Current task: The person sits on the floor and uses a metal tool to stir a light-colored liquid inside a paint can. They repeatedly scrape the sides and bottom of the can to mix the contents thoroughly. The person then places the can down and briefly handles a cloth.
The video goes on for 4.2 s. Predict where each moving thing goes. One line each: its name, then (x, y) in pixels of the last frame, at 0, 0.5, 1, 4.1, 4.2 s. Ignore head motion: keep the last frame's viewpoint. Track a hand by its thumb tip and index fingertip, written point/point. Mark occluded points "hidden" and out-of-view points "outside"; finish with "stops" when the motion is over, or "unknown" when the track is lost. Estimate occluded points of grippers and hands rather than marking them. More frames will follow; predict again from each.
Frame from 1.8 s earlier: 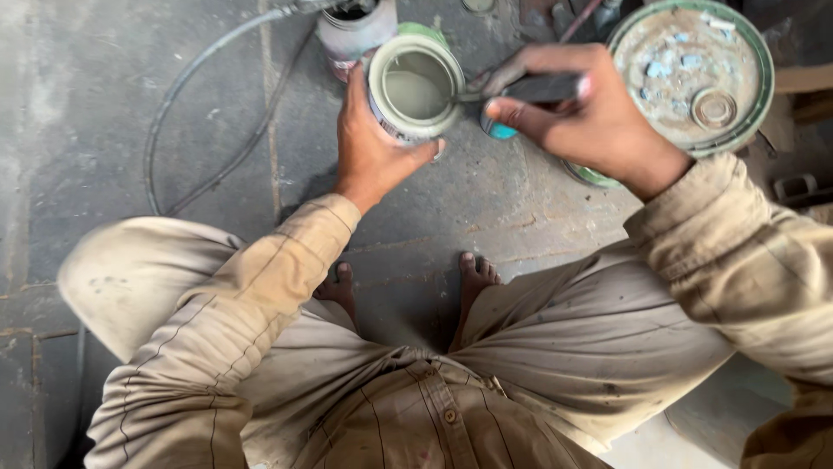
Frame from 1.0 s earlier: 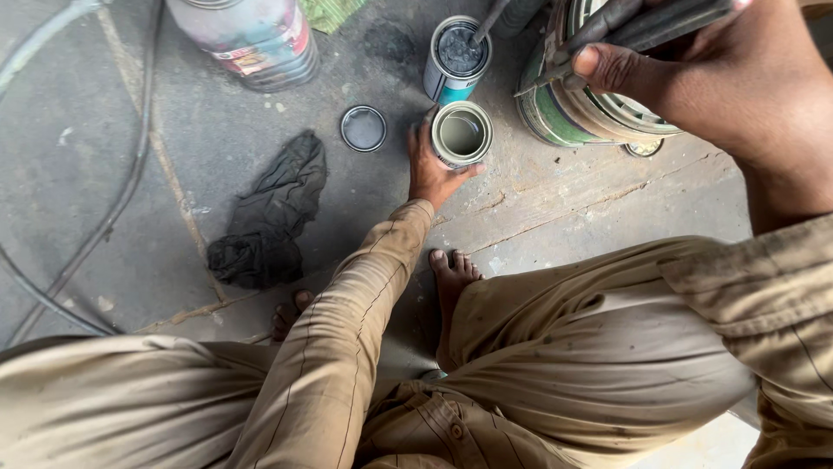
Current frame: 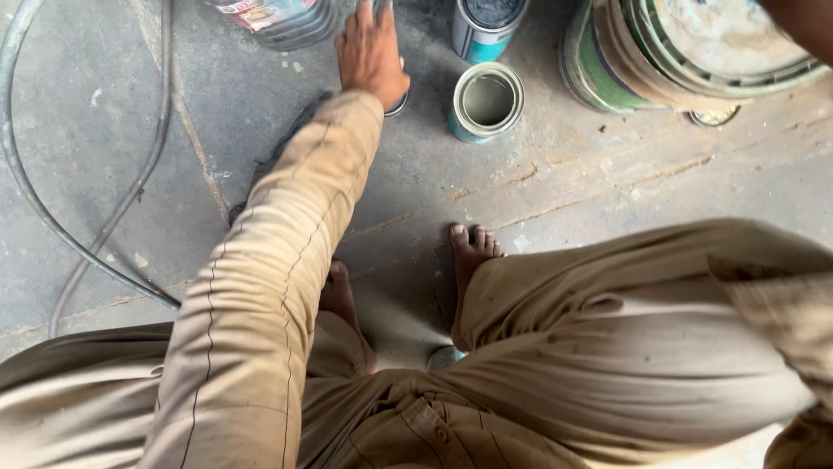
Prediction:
left hand: (399, 69)/(385, 5) outside outside (520, 151)/(485, 98) (527, 159)/(500, 118)
right hand: (616, 48)/(632, 20) outside outside unknown

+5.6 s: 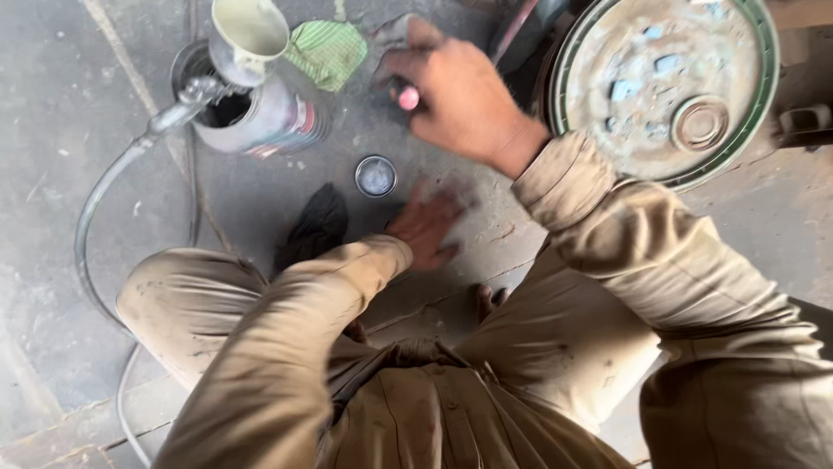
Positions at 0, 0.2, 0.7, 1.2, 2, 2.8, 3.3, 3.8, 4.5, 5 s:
metal screwdriver with pink-ended handle: (406, 96) (412, 43) (403, 97) (395, 155) (388, 165) (434, 225) (367, 273) (411, 176) (389, 217) (327, 217)
dark grey rag: (315, 227) (315, 227) (315, 227) (315, 227) (315, 227) (312, 287) (346, 270) (299, 260) (292, 194) (271, 231)
left hand: (449, 247)/(465, 203) (403, 152)/(375, 139) (399, 184)/(369, 159) (429, 241)/(421, 192) (408, 200)/(381, 188) (322, 261)/(316, 244) (334, 280)/(330, 244) (284, 266)/(288, 249) (308, 193)/(280, 166) (270, 194)/(239, 184)
right hand: (406, 105)/(388, 76) (415, 60)/(401, 34) (418, 107)/(382, 80) (411, 163)/(373, 132) (380, 185)/(345, 163) (428, 237)/(408, 208) (377, 283)/(360, 268) (434, 178)/(403, 172) (385, 216)/(374, 206) (346, 235)/(326, 222)

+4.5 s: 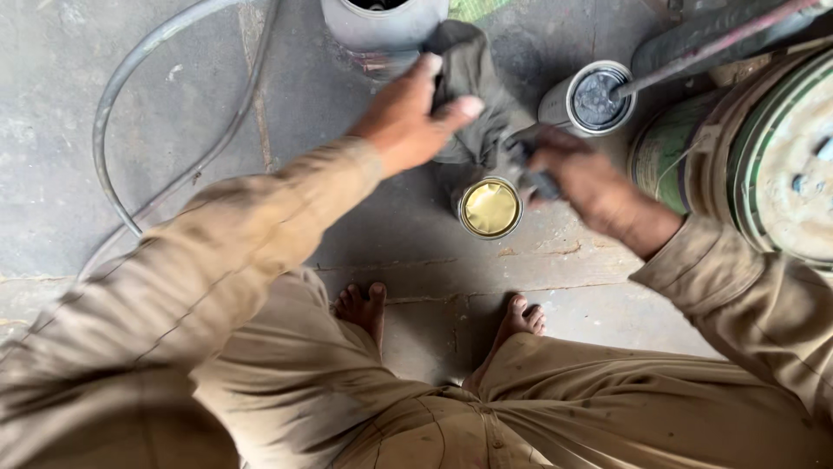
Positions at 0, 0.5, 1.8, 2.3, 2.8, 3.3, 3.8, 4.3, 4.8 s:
metal screwdriver with pink-ended handle: (531, 169) (519, 139) (477, 115) (470, 105) (464, 98) (459, 92) hidden hidden hidden
dark grey rag: (469, 98) (406, 130) (328, 108) stops
long pink and grey stirring stick: (709, 47) (709, 47) (709, 47) (694, 29) (618, 77) (628, 79) (639, 82) (635, 86) (628, 75)
left hand: (480, 105)/(445, 61) (413, 88)/(376, 60) (476, 174)/(482, 155) (469, 232)/(475, 189) (446, 189)/(439, 178) (438, 133)/(431, 90) (500, 112)/(505, 52) (472, 313)/(489, 274) (457, 273)/(473, 254)
right hand: (532, 166)/(516, 152) (536, 166)/(507, 144) (537, 165)/(516, 138) (672, 18)/(676, 27) (645, 66)/(634, 67) (664, 73)/(653, 81) (657, 64)/(654, 66) (652, 60)/(648, 64) (652, 44)/(643, 51)

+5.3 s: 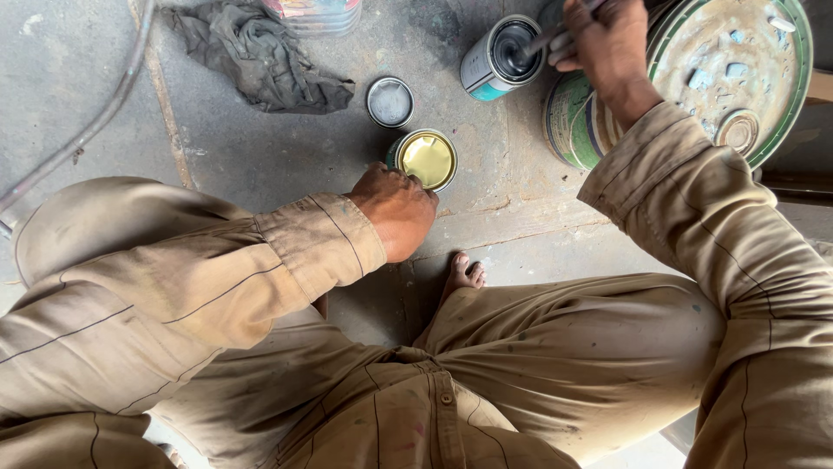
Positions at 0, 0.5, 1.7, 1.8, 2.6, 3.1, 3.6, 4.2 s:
long pink and grey stirring stick: (554, 29) (554, 26) (558, 38) (553, 29) (538, 26) (578, 22) (567, 18) (574, 34)
left hand: (401, 224)/(415, 209) (402, 222)/(415, 209) (402, 222)/(412, 212) (402, 223)/(411, 213) (411, 230)/(407, 220) (409, 230)/(397, 223) (405, 233)/(391, 228) (416, 241)/(391, 233)
right hand: (571, 2)/(564, 19) outside (601, 0)/(586, 1) outside outside/(643, 12) outside/(633, 15) outside/(596, 12) (598, 7)/(590, 12)

